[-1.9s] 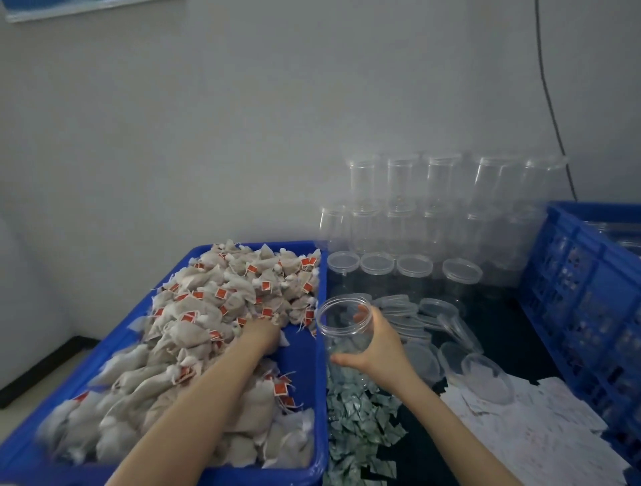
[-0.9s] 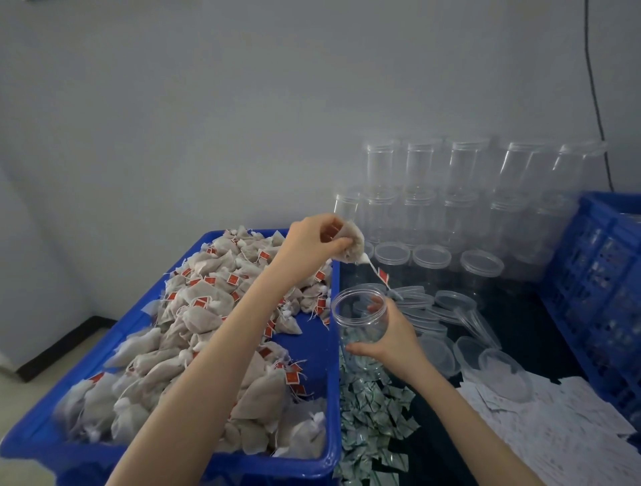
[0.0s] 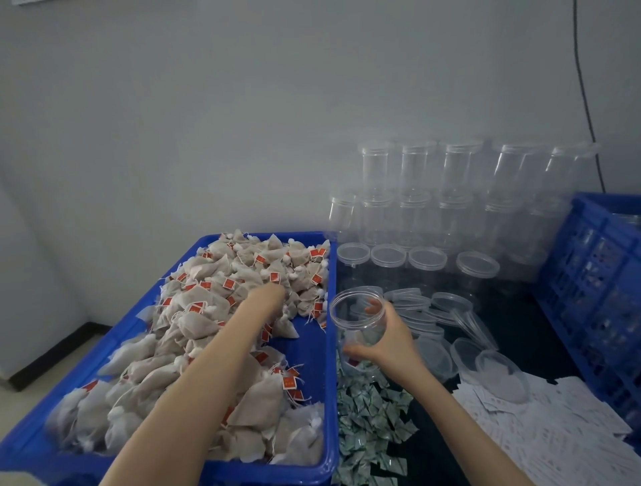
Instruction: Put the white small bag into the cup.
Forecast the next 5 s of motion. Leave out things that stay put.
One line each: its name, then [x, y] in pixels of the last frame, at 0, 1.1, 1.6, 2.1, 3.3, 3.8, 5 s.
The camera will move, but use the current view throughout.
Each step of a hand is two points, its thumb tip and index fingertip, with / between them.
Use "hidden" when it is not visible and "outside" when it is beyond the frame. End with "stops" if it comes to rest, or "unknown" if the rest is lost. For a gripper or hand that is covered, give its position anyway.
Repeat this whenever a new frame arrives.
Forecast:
clear plastic cup: [359, 327] [362, 332] [372, 326] [372, 323] [367, 326] stops
white tea bag with red tag: hidden [361, 285] [377, 306] [375, 335] [371, 339] hidden hidden
white tea bag with red tag: hidden hidden hidden hidden [305, 268] [368, 278] [369, 338]
left hand: [274, 313]/[282, 295] [359, 276]/[361, 269] [372, 311]/[384, 296] [269, 300]/[266, 283] [304, 263]/[314, 262] [363, 269]/[381, 267] [277, 283]/[282, 273]
right hand: [339, 350]/[363, 300] [341, 349]/[365, 303] [351, 346]/[372, 300] [356, 349]/[375, 301] [350, 351]/[373, 302] [349, 350]/[368, 306] [350, 356]/[369, 308]

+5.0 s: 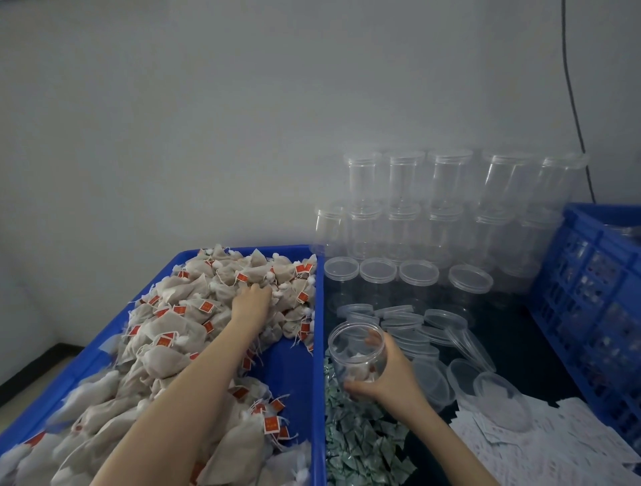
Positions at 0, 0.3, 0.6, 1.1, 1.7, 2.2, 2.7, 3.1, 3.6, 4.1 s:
white tea bag with red tag: hidden [288, 282] [352, 318] [360, 357] [363, 366] [367, 362] [365, 366] [366, 366] [361, 369] hidden
white tea bag with red tag: hidden hidden hidden hidden hidden hidden hidden hidden [297, 291] [360, 311]
left hand: [260, 304]/[265, 292] [291, 279]/[293, 276] [341, 311]/[352, 310] [363, 358]/[362, 363] [318, 292]/[322, 292] [234, 323]/[238, 320] [233, 315]/[240, 303] [252, 310]/[259, 300] [291, 270]/[298, 275] [348, 289]/[360, 292]

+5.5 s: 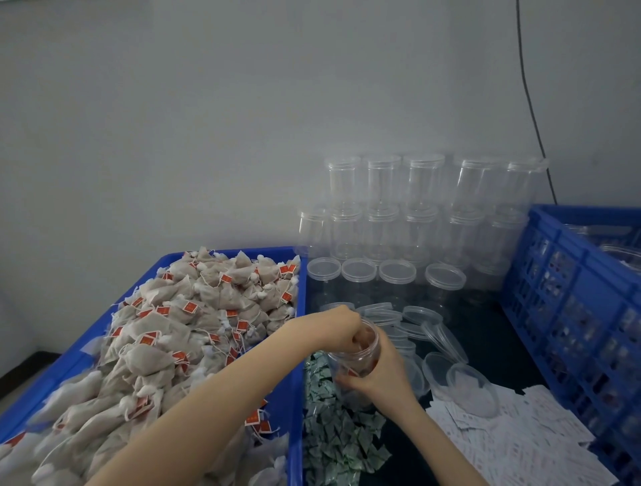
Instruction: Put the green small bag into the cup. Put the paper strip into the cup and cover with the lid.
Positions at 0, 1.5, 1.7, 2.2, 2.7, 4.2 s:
clear plastic cup: [356, 361] [400, 398] [400, 406] [404, 411] stops
white tea bag with red tag: [358, 353] [401, 390] [401, 400] [403, 404] stops
small green sachet: hidden hidden hidden [361, 380] [392, 332] [409, 396]
left hand: [360, 338]/[359, 341] [340, 411]/[344, 391] [337, 406]/[341, 389] [349, 380]/[344, 378] [384, 331]/[389, 329] [410, 385]/[422, 389]
right hand: [333, 377]/[352, 330] [373, 424]/[402, 372] [371, 436]/[404, 382] [372, 439]/[408, 386] [372, 434]/[407, 389] [377, 427]/[405, 382]

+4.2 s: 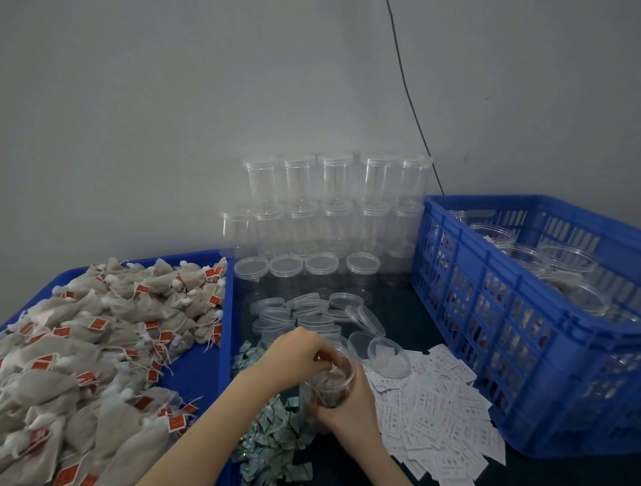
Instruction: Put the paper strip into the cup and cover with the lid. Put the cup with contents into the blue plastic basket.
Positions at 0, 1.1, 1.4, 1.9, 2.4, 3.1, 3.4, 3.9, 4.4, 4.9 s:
clear plastic cup: [330, 383] [409, 348] [432, 352] [428, 359] [426, 358] [417, 359] [416, 363] [418, 363] [426, 346] [406, 331]
white tea bag with red tag: [330, 379] [409, 340] [435, 345] [432, 352] [429, 350] [420, 351] hidden hidden hidden hidden
small green sachet: [330, 371] [412, 361] [435, 365] [430, 369] [428, 366] [419, 367] [419, 375] hidden hidden hidden
white printed paper slip: hidden hidden hidden [382, 402] [378, 399] [409, 305] [417, 348] [409, 362] [417, 351] [397, 327]
left hand: [331, 361]/[342, 363] [370, 372]/[362, 378] [388, 403]/[392, 391] [392, 397]/[391, 389] [386, 386]/[382, 388] [401, 303]/[401, 288] [409, 339]/[409, 325] [403, 334]/[407, 327] [429, 325]/[426, 297] [412, 331]/[399, 294]
right hand: [304, 405]/[328, 360] [384, 374]/[415, 325] [407, 378]/[440, 325] [403, 387]/[437, 330] [404, 385]/[434, 331] [396, 381]/[422, 331] [392, 387]/[420, 334] [393, 388]/[422, 332] [401, 368]/[429, 320] [400, 338]/[423, 280]

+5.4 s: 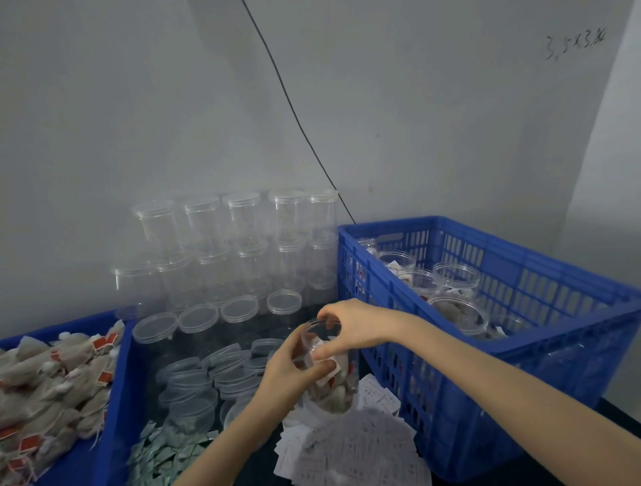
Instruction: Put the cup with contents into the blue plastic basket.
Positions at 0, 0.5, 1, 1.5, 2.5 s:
clear plastic cup: [330, 367] [353, 219] [423, 218] [429, 256] [430, 255]
white printed paper slip: [322, 367] [347, 202] [416, 210] [421, 257] [423, 259]
left hand: [336, 361]/[320, 318] [307, 297]/[314, 288] [311, 312]/[321, 307] [317, 320]/[327, 317] [310, 323]/[321, 319]
right hand: [308, 354]/[313, 319] [337, 180]/[346, 187] [408, 197]/[430, 204] [412, 248]/[428, 243] [414, 254]/[437, 230]

